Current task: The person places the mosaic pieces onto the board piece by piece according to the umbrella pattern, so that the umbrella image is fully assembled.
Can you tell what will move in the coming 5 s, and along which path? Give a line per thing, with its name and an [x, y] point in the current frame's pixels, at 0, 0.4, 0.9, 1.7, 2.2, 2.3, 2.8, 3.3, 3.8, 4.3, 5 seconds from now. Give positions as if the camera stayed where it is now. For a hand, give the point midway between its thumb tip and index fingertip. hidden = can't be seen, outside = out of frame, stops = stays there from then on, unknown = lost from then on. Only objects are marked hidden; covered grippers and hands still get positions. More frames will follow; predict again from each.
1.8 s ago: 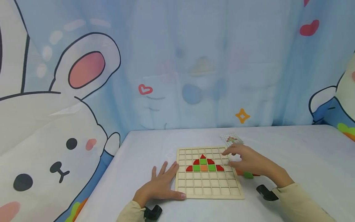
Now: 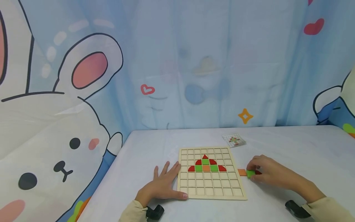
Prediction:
green square tile: [251, 174] [244, 171] [230, 168] [214, 171] [207, 173] stops
right hand: [255, 173] [249, 171] [236, 168] [219, 171] [213, 173] [213, 174] [213, 175] [213, 176] [214, 173] [223, 163] [248, 162]

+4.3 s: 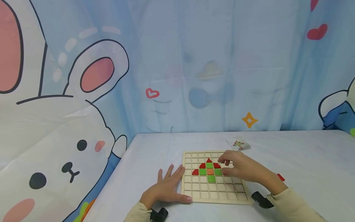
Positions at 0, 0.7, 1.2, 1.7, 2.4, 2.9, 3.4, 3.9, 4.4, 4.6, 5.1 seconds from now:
orange square tile: [246, 177] [246, 177] [246, 176] [246, 177] [246, 175] [240, 172] [228, 172] [221, 177] [214, 181] [213, 183] [212, 185]
right hand: [227, 166] [253, 166] [252, 174] [252, 176] [253, 174] [246, 173] [233, 173] [225, 177] [220, 182] [219, 184] [218, 185]

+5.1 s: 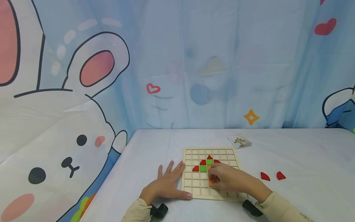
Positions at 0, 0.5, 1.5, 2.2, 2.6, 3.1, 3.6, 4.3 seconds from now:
right hand: [219, 183] [218, 183] [230, 177] [263, 167] [277, 165] [269, 172] [270, 175] [269, 175]

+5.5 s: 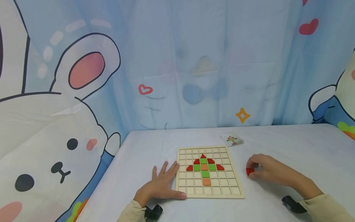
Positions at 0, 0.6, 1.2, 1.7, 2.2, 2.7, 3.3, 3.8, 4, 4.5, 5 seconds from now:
red quarter-circle tile: [250, 171] [238, 173] [218, 179] [208, 184] [208, 187] stops
right hand: [256, 171] [243, 174] [223, 179] [214, 184] [213, 187] [214, 188] [213, 189] [218, 182] [229, 171] [269, 161] [274, 169]

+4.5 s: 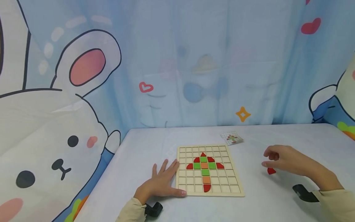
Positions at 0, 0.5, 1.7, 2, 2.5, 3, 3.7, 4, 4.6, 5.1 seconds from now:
red quarter-circle tile: [271, 171] [270, 168] [268, 166] [266, 165] [256, 162] [248, 162] [237, 162] [233, 163] [221, 165] [212, 168]
right hand: [269, 160] [273, 168] [274, 165] [273, 164] [264, 162] [255, 162] [245, 162] [240, 162] [229, 165] [219, 169]

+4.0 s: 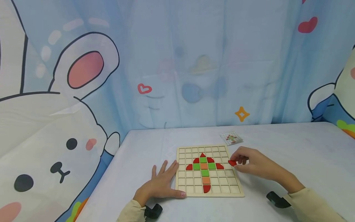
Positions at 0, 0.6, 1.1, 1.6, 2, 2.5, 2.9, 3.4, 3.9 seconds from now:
red quarter-circle tile: [232, 163] [220, 165] [212, 169] [203, 176] [199, 183] [198, 186] stops
right hand: [240, 162] [228, 166] [219, 169] [211, 176] [207, 183] [207, 185] stops

